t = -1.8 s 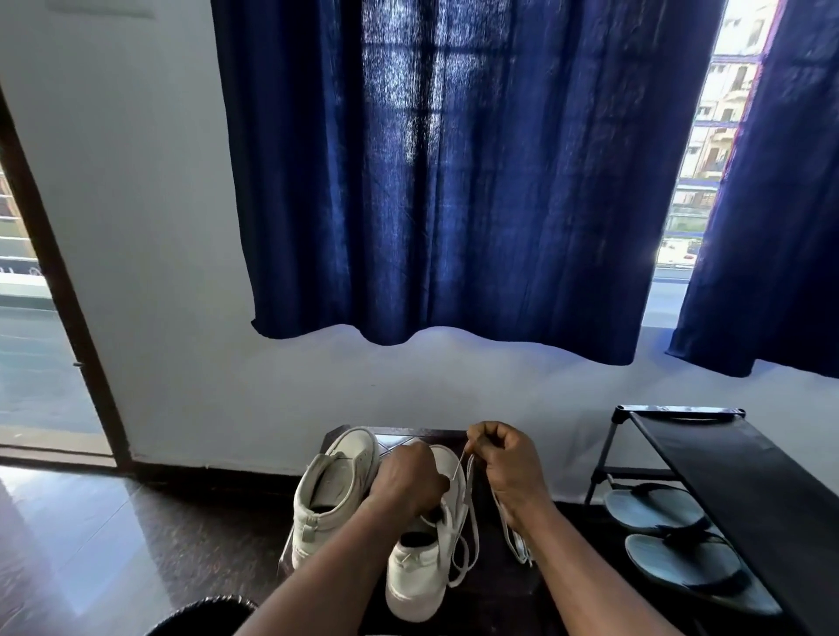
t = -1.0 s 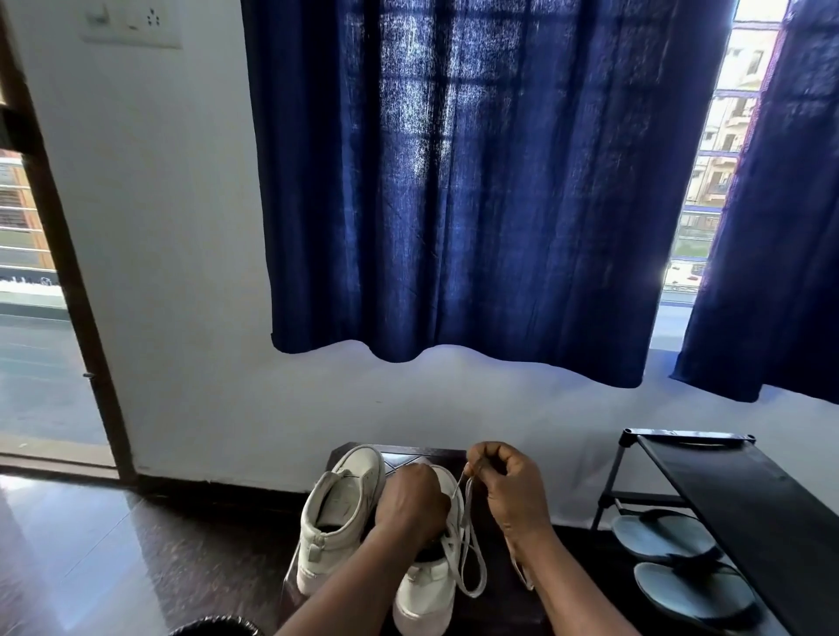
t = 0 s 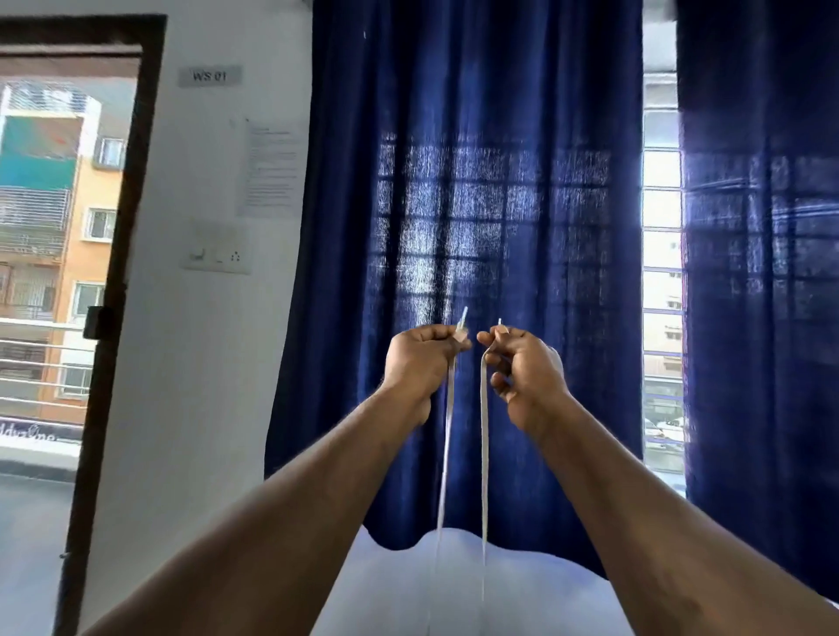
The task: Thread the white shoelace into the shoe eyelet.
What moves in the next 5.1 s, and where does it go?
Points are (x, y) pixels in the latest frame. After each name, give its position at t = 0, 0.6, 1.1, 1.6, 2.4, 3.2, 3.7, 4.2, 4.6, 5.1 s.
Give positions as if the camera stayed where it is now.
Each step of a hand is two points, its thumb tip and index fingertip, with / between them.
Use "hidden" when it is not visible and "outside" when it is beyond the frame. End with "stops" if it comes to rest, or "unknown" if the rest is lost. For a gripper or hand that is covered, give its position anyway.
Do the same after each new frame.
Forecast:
white shoelace: (485, 472) (467, 447) (463, 442) (468, 442) (464, 435) (462, 476) outside outside outside outside
left hand: (464, 336)/(464, 335) (456, 299)/(458, 298) (436, 275)/(437, 269) (456, 273)/(453, 277) (449, 278)/(450, 276) (446, 322)/(449, 327) (409, 587)/(425, 568) outside outside outside
right hand: (496, 348)/(490, 334) (479, 303)/(463, 290) (471, 296)/(461, 290) (476, 286)/(466, 285) (469, 287)/(463, 278) (474, 337)/(463, 330) (465, 602)/(453, 599) outside outside outside

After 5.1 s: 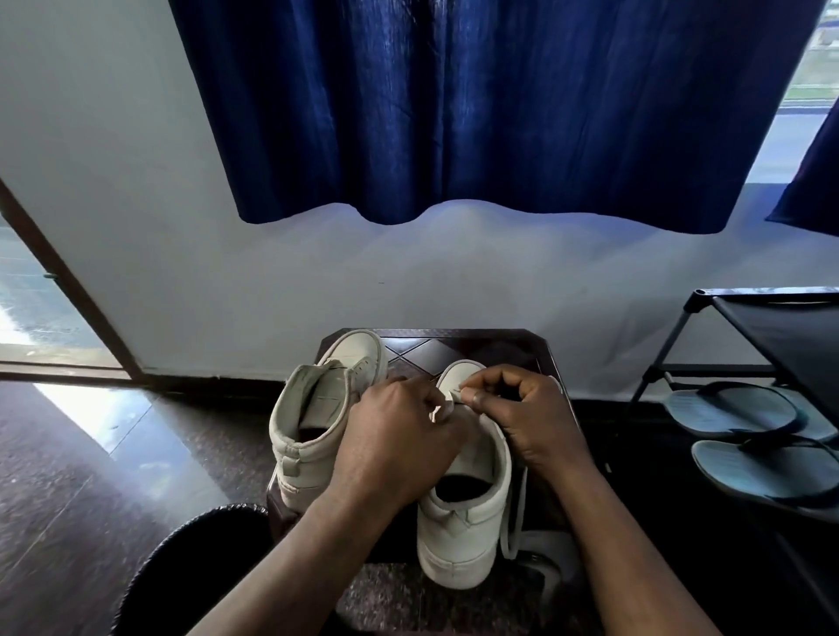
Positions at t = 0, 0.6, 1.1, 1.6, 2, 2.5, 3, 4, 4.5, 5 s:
white shoelace: (452, 400) (445, 397) (476, 392) (470, 389) (450, 385) (466, 389) (482, 393) (490, 394) stops
white sneaker: (463, 483) (456, 484) (486, 476) stops
left hand: (459, 409)/(446, 410) (433, 404)/(440, 427) (459, 395)/(469, 409) (455, 377)/(468, 397) (399, 375)/(415, 374) (446, 387)/(436, 395) (460, 393)/(455, 399) (469, 396)/(470, 398) (468, 394)/(466, 396) (451, 383)/(449, 388)
right hand: (465, 397)/(466, 393) (458, 407)/(470, 393) (485, 406)/(498, 394) (477, 401)/(493, 394) (481, 400)/(488, 394) (488, 402)/(489, 393) (495, 392)/(494, 388) (502, 390)/(500, 386) (506, 389)/(499, 384) (513, 384)/(502, 378)

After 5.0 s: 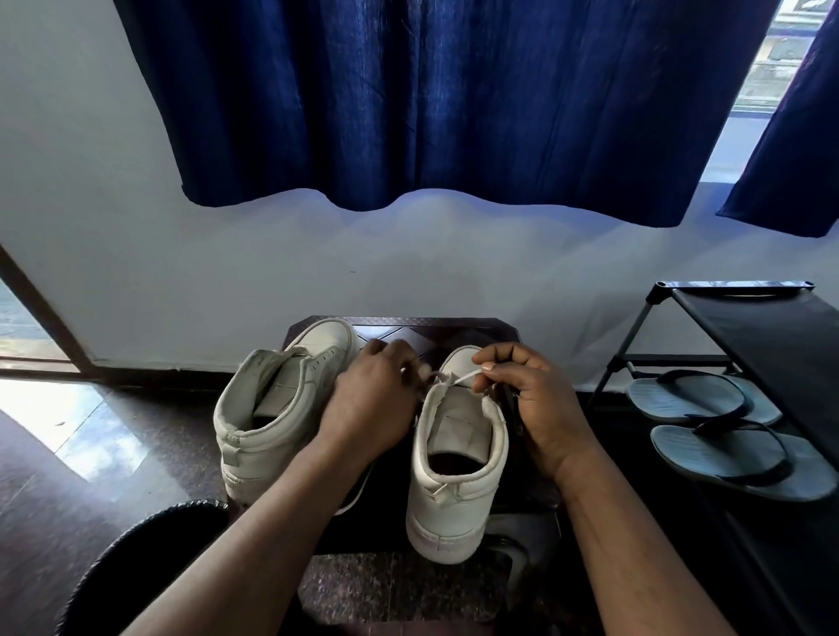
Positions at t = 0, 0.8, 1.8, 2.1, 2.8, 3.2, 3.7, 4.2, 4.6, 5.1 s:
white shoelace: (464, 376) (468, 368) (461, 376) (455, 377) (462, 377) (451, 383) (416, 374) (421, 380) (430, 379) (407, 414)
left hand: (422, 369)/(420, 374) (441, 385)/(439, 386) (400, 393)/(415, 395) (428, 381)/(426, 386) (425, 380)/(429, 387) (414, 375)/(424, 379) (421, 377)/(424, 377) (433, 365)/(431, 373) (426, 388)/(421, 385) (421, 384)/(426, 398)
right hand: (484, 370)/(474, 363) (494, 349)/(489, 340) (484, 367)/(484, 352) (483, 367)/(478, 358) (491, 369)/(495, 355) (483, 385)/(484, 366) (470, 380)/(464, 374) (455, 388)/(452, 386) (460, 385)/(460, 383) (456, 372)/(460, 385)

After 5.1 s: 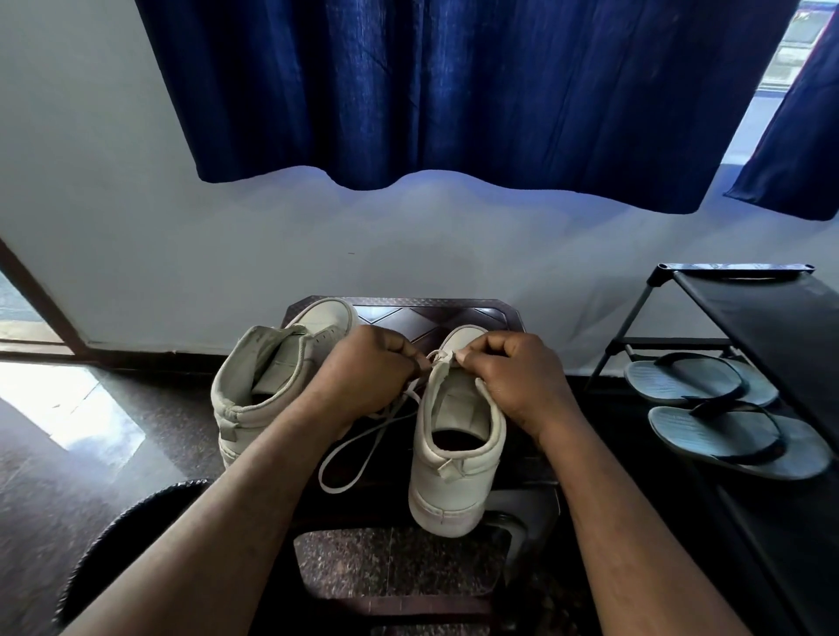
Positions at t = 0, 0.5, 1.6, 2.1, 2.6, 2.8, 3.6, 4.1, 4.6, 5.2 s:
white shoelace: (409, 392) (395, 407) (437, 358) (434, 363) (429, 352) (432, 347) (500, 317) (500, 320) (484, 322) (484, 328)
left hand: (423, 362)/(428, 375) (445, 350)/(421, 375) (423, 367)/(431, 373) (426, 349)/(432, 346) (433, 302)/(429, 308) (442, 282)/(442, 265) (472, 333)/(478, 348) (478, 325)/(483, 341) (449, 332)/(454, 337) (478, 319)/(495, 304)
right hand: (459, 350)/(462, 363) (463, 366)/(457, 376) (453, 368)/(453, 368) (483, 353)/(482, 344) (493, 340)/(485, 332) (453, 342)/(449, 324) (546, 288)/(528, 298) (565, 297)/(575, 299) (516, 299)/(510, 331) (495, 309)/(486, 330)

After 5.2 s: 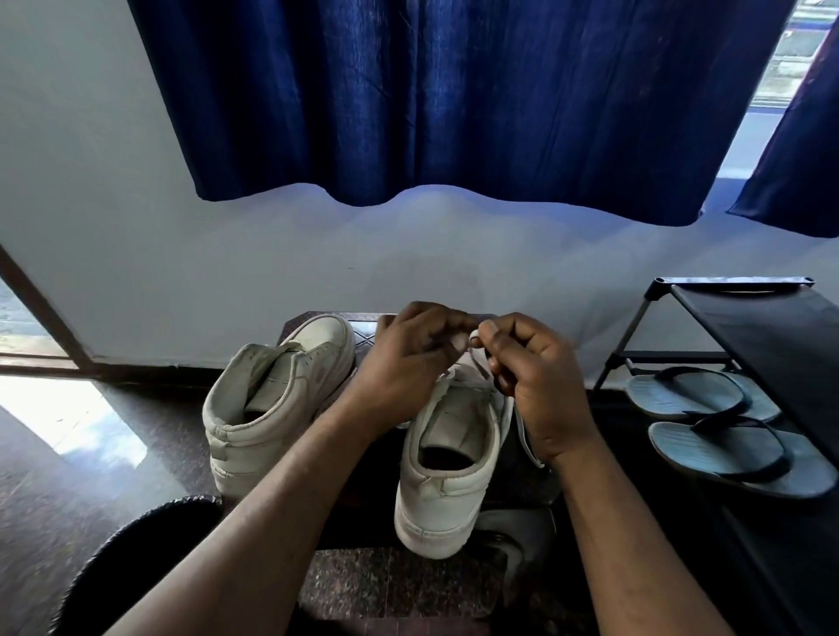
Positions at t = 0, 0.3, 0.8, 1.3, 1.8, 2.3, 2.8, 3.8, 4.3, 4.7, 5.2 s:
white shoelace: (475, 346) (473, 346) (455, 324) (451, 335) (454, 341) (465, 351) (464, 369) (472, 381) (473, 381) (473, 380) (463, 378)
left hand: (469, 337)/(486, 322) (463, 329)/(476, 339) (422, 315)/(426, 309) (414, 339)/(413, 336) (412, 341)/(416, 352) (470, 349)/(464, 366) (462, 364)/(452, 369) (451, 381)/(448, 386) (452, 375)/(447, 386) (455, 374)/(451, 383) (460, 372)/(454, 380)
right hand: (485, 327)/(477, 348) (485, 324)/(476, 342) (507, 319)/(495, 337) (510, 320)/(501, 334) (493, 329)/(489, 349) (466, 348)/(476, 365) (434, 406)/(456, 366) (487, 385)/(472, 373) (487, 386)/(469, 369) (487, 386)/(471, 368) (479, 370)/(465, 375)

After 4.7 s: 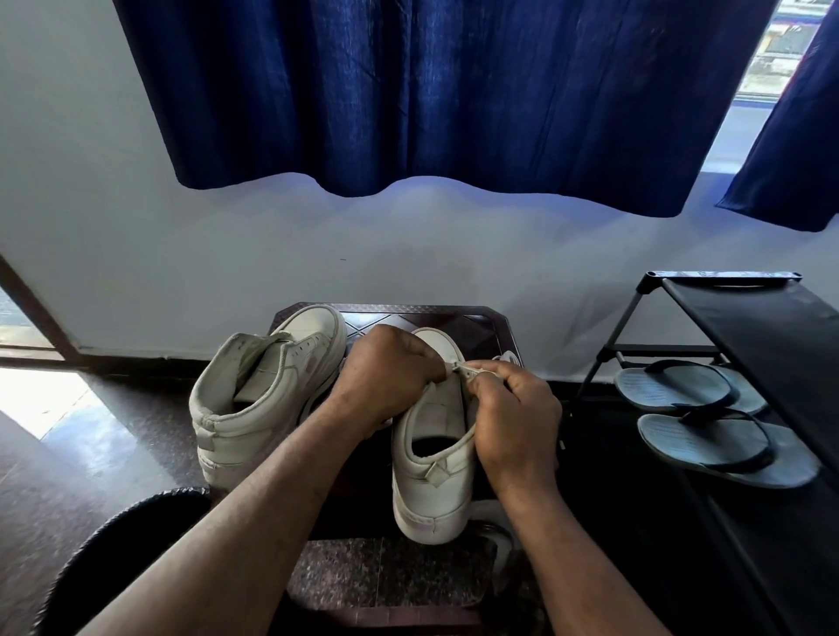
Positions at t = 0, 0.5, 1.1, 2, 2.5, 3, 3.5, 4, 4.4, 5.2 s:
white shoelace: (465, 371) (455, 369) (491, 356) (490, 370) (459, 367) (468, 370) (479, 364) (430, 329) (411, 340) (433, 342)
white sneaker: (433, 439) (437, 438) (440, 439) (439, 439) (440, 438) (441, 440) (451, 431) (442, 427) stops
left hand: (448, 365)/(443, 374) (452, 363)/(446, 372) (449, 359)/(445, 370) (447, 358)/(432, 374) (445, 359)/(430, 377) (441, 357)/(421, 379) (424, 335)/(406, 364) (385, 266)/(383, 283) (401, 297)/(395, 305) (425, 327)/(419, 327)
right hand: (480, 377)/(463, 359) (472, 361)/(457, 366) (541, 335)/(533, 341) (527, 331)/(523, 332) (468, 360)/(471, 373) (475, 343)/(480, 347) (525, 329)/(521, 348) (506, 340)/(488, 357) (502, 344)/(483, 359) (476, 339)/(482, 347)

